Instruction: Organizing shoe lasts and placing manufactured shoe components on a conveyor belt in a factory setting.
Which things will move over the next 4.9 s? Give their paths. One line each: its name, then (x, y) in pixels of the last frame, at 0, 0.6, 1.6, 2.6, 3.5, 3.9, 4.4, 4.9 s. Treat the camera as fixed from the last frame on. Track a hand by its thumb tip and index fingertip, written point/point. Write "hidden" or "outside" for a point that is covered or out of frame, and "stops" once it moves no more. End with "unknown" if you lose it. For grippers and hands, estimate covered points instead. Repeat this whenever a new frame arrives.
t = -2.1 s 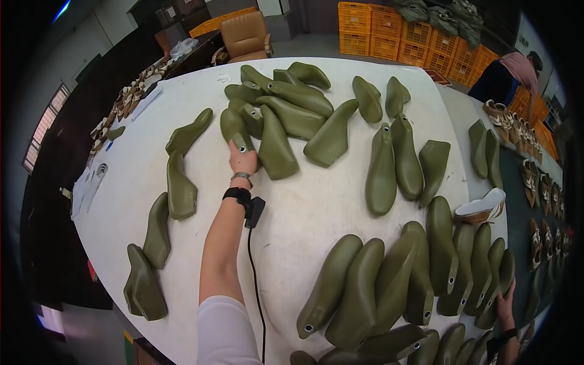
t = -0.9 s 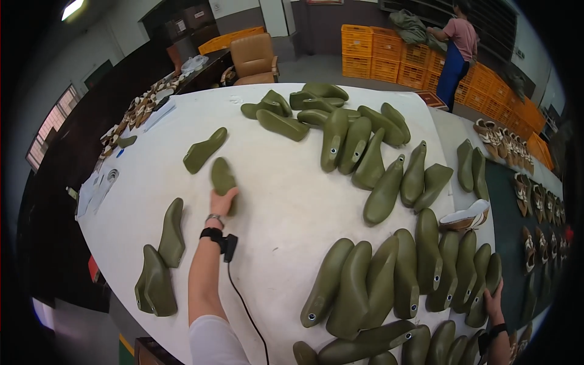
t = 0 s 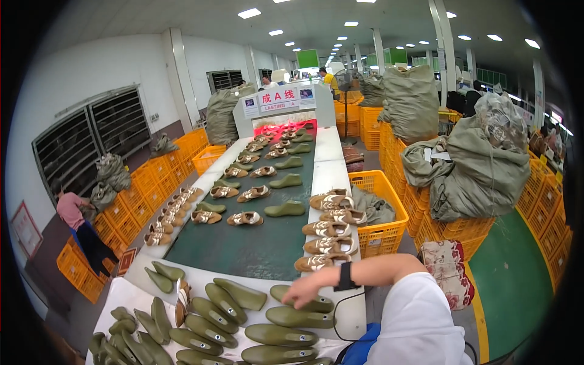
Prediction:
green shoe last: hidden hidden hidden hidden outside outside outside (341, 302)
green shoe last: outside outside outside outside outside outside (322, 359) (371, 269)
left hand: outside outside (208, 346)/(188, 336) outside outside outside outside (345, 323)/(333, 316)
right hand: (297, 310)/(283, 304) (351, 329)/(336, 329) (353, 326)/(331, 326) outside outside outside (334, 350)/(333, 360) (377, 262)/(374, 279)

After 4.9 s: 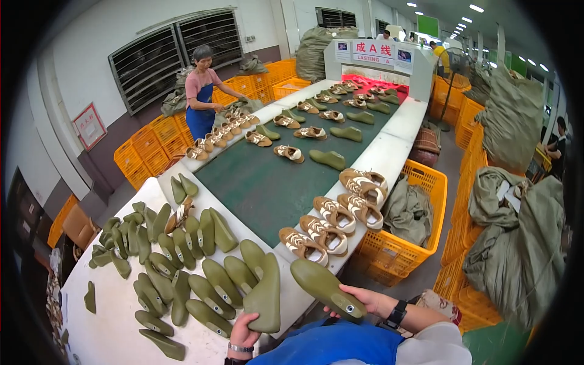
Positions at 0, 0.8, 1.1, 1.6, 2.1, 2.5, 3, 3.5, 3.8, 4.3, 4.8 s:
green shoe last: (265, 297) (280, 278) (285, 270) (282, 264) (281, 264) (280, 262) (282, 264) (284, 269) (285, 272) (275, 198) (261, 212)
green shoe last: (327, 288) (313, 256) (323, 213) (296, 166) (287, 181) (292, 180) (298, 175) stops
left hand: (256, 315)/(259, 302) (282, 295)/(275, 284) (296, 299)/(277, 290) (283, 280)/(272, 277) (285, 281)/(274, 278) (288, 279)/(277, 278) (285, 276)/(274, 275) (298, 285)/(274, 280) (290, 288)/(274, 282) (306, 222)/(283, 208) (269, 276)/(256, 269)
right hand: (341, 286)/(324, 300) (326, 247)/(319, 264) (330, 204)/(326, 223) (296, 160)/(292, 172) (292, 190)/(289, 184) (295, 193)/(292, 180) (276, 118)/(273, 106) (343, 221)/(328, 224) (354, 235)/(341, 233) (284, 209)/(282, 200) (272, 220)/(267, 206)

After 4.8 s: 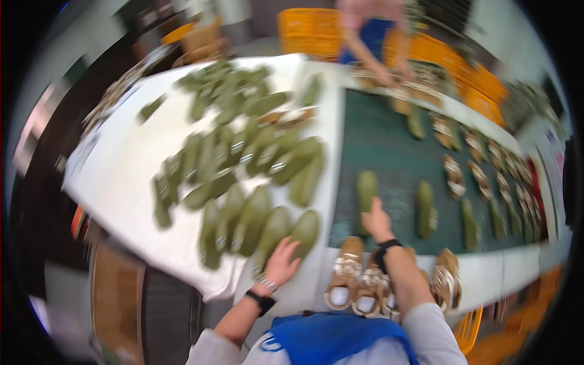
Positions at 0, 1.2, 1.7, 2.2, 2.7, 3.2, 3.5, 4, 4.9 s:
green shoe last: (367, 196) (377, 202) (377, 202) (377, 202) (377, 202) (377, 202) (377, 202) (392, 209) (415, 220)
brown and white shoe upper: (370, 287) (370, 287) (370, 287) (370, 287) (451, 212) (431, 172) (444, 182) stops
left hand: (298, 262)/(297, 244) (316, 248)/(315, 232) (327, 252)/(328, 231) (311, 260)/(312, 244) (301, 264)/(302, 247) (289, 269)/(288, 250) (288, 268)/(288, 251) (295, 263)/(294, 247) (290, 251)/(284, 230)
right hand: (365, 213)/(377, 197) (373, 311)/(375, 295) (391, 320)/(383, 309) (379, 307)/(386, 292) (436, 255)/(442, 245) (420, 193)/(421, 186) (407, 189)/(406, 185) (389, 222)/(392, 204) (378, 363)/(376, 359)

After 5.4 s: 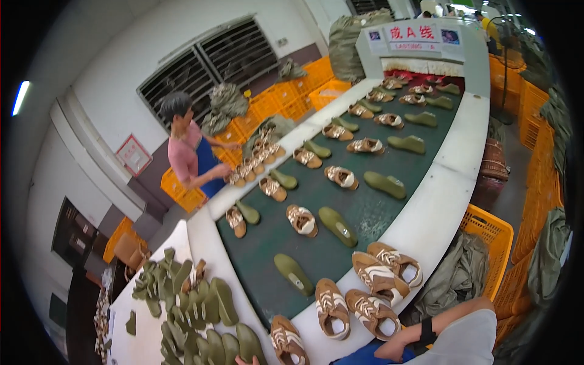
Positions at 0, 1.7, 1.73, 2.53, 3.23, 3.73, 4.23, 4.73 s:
brown and white shoe upper: (288, 342) (288, 342) (288, 342) (288, 342) (288, 342) (284, 345) (248, 340) (238, 319)
left hand: (256, 357)/(238, 355) (259, 361)/(242, 352) (259, 361)/(243, 352) (263, 360)/(248, 350) (264, 360)/(250, 351) (265, 361)/(245, 348) (250, 346)/(243, 336) (248, 340)/(237, 329)
right hand: (393, 361)/(386, 359) outside outside outside outside (293, 349)/(287, 341) (276, 338)/(269, 328) (265, 335)/(260, 327)

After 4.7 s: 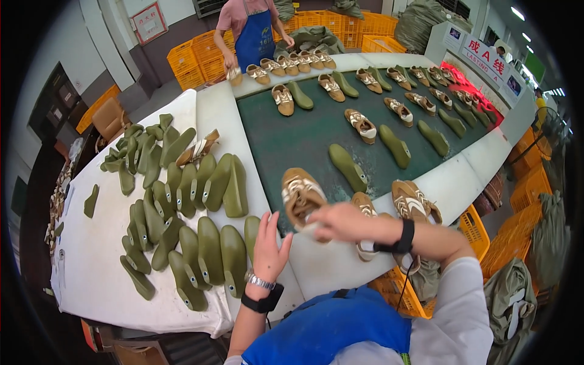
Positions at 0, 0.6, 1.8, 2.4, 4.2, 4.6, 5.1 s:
green shoe last: (138, 278) (138, 278) (138, 278) (138, 278) (138, 278) (136, 275) (203, 287)
green shoe last: (253, 235) (260, 244) (298, 189) (324, 182) stops
green shoe last: (234, 259) (234, 259) (235, 264) (260, 251) (272, 235) (270, 237) (264, 236)
green shoe last: (210, 250) (210, 250) (210, 250) (209, 242) (256, 262) (252, 259) (252, 259)
green shoe last: (193, 256) (193, 256) (193, 256) (192, 259) (240, 275) (238, 279) (238, 279)
green shoe last: (186, 281) (186, 281) (186, 281) (186, 281) (220, 266) (220, 271) (220, 271)
brown and white shoe upper: (305, 203) (310, 130) (315, 134) stops
left hand: (285, 237)/(274, 220) (267, 270)/(262, 258) (239, 283)/(223, 270) (231, 261)/(213, 251) (228, 272)/(213, 259) (156, 285)/(138, 286) (224, 313)/(205, 298)
right hand: (318, 233)/(310, 222) (318, 158)/(312, 147) (304, 205)/(300, 186) (260, 267)/(255, 246) (283, 248)/(273, 237) (284, 250)/(276, 244) (278, 252)/(271, 243)

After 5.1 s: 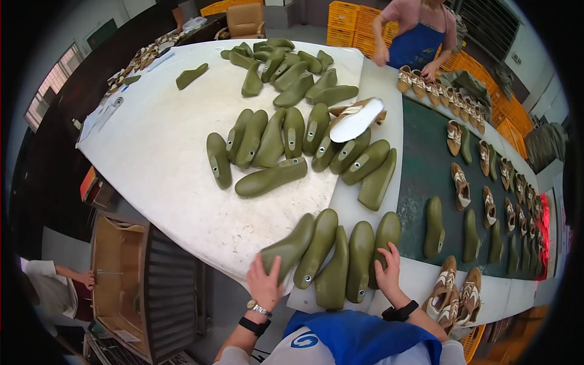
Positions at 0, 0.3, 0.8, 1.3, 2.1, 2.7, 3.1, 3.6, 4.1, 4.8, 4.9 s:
green shoe last: (333, 272) (333, 272) (333, 272) (333, 272) (333, 272) (333, 272) (333, 272) (342, 273) (334, 262) (339, 251) (340, 241)
brown and white shoe upper: (356, 120) (356, 120) (369, 129) (415, 272) (463, 301) (461, 302) (469, 288) (446, 210) (446, 175) hidden hidden
left hand: (282, 283)/(277, 259) (288, 216)/(286, 199) (347, 132)/(345, 128) (386, 229)/(403, 228) (454, 301)/(465, 272) (439, 289)/(447, 278) (438, 274)/(447, 261) (340, 277)/(343, 255) (338, 276)/(325, 249) (352, 265)/(349, 237) (348, 251)/(343, 231)
right hand: (379, 263)/(380, 253) (389, 256)/(392, 243) (394, 271)/(395, 263) (431, 280)/(420, 266) (447, 304)/(464, 293) (454, 305)/(462, 297) (432, 324)/(445, 309) (438, 219)/(441, 212) (413, 226)/(409, 216) (381, 259)/(383, 243) (382, 256)/(384, 240)

